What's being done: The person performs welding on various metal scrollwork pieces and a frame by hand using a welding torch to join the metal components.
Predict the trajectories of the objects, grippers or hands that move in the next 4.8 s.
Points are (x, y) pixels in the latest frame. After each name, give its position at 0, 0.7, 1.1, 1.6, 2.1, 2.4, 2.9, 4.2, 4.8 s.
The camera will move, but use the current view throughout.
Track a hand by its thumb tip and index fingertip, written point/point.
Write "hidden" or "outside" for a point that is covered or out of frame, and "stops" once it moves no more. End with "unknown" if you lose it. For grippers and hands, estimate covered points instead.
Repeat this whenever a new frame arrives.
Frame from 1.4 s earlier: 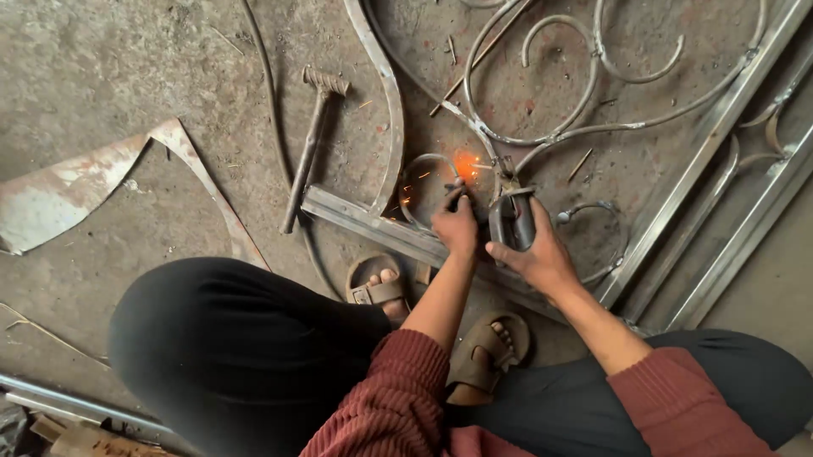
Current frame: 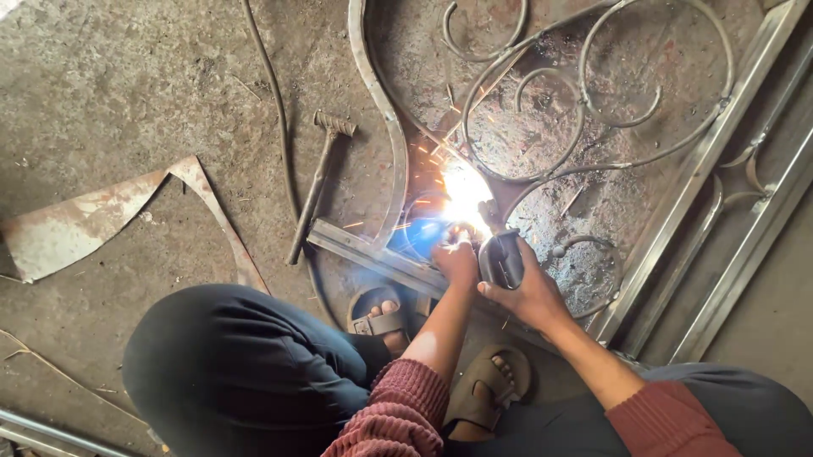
black welding electrode holder: (503, 255) (529, 244) (535, 244) (519, 261) (519, 265) (519, 264) (517, 268) (515, 258) (517, 258)
small dark pliers: (455, 236) (454, 235) (462, 242) (491, 291) (527, 350) (527, 349) hidden (518, 347) (517, 344)
left hand: (464, 236)/(456, 235) (461, 235)/(457, 226) (473, 243)/(471, 237) (502, 342)/(495, 289) (525, 322)/(514, 294) (524, 321)/(512, 298) (524, 322)/(516, 301) (519, 318)/(515, 300) (521, 311)/(519, 295)
right hand: (480, 290)/(518, 235) (497, 276)/(537, 223) (507, 273)/(541, 220) (505, 300)/(532, 228) (513, 309)/(526, 233) (513, 308)/(524, 232) (512, 307)/(525, 235) (506, 303)/(524, 233) (508, 301)/(525, 231)

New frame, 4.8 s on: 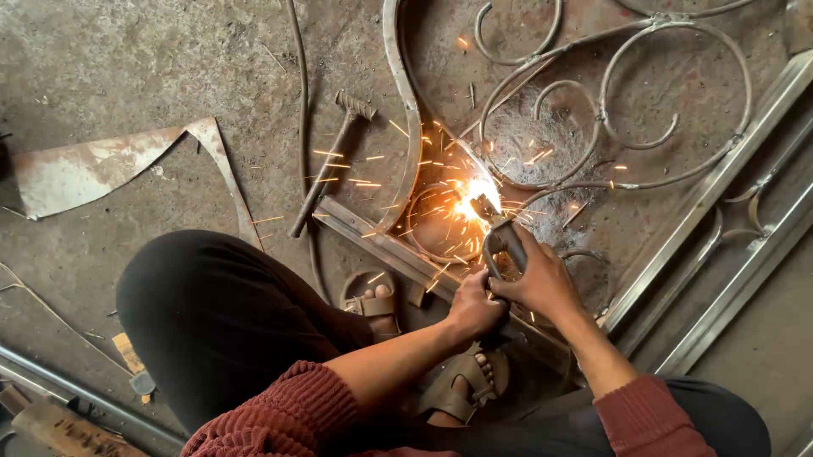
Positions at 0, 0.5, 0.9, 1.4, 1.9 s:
black welding electrode holder: (507, 245) (552, 226) (573, 228) (655, 231) (572, 246)
small dark pliers: (495, 330) (504, 309) (506, 338) (500, 352) hidden
left hand: (503, 298)/(505, 283) (508, 315)/(505, 298) (510, 358)/(506, 341) (494, 362)/(500, 350) (490, 365)/(488, 354)
right hand: (492, 286)/(519, 221) (520, 249)/(563, 208) (556, 232)/(593, 209) (648, 224)/(679, 208) (556, 250)/(587, 223)

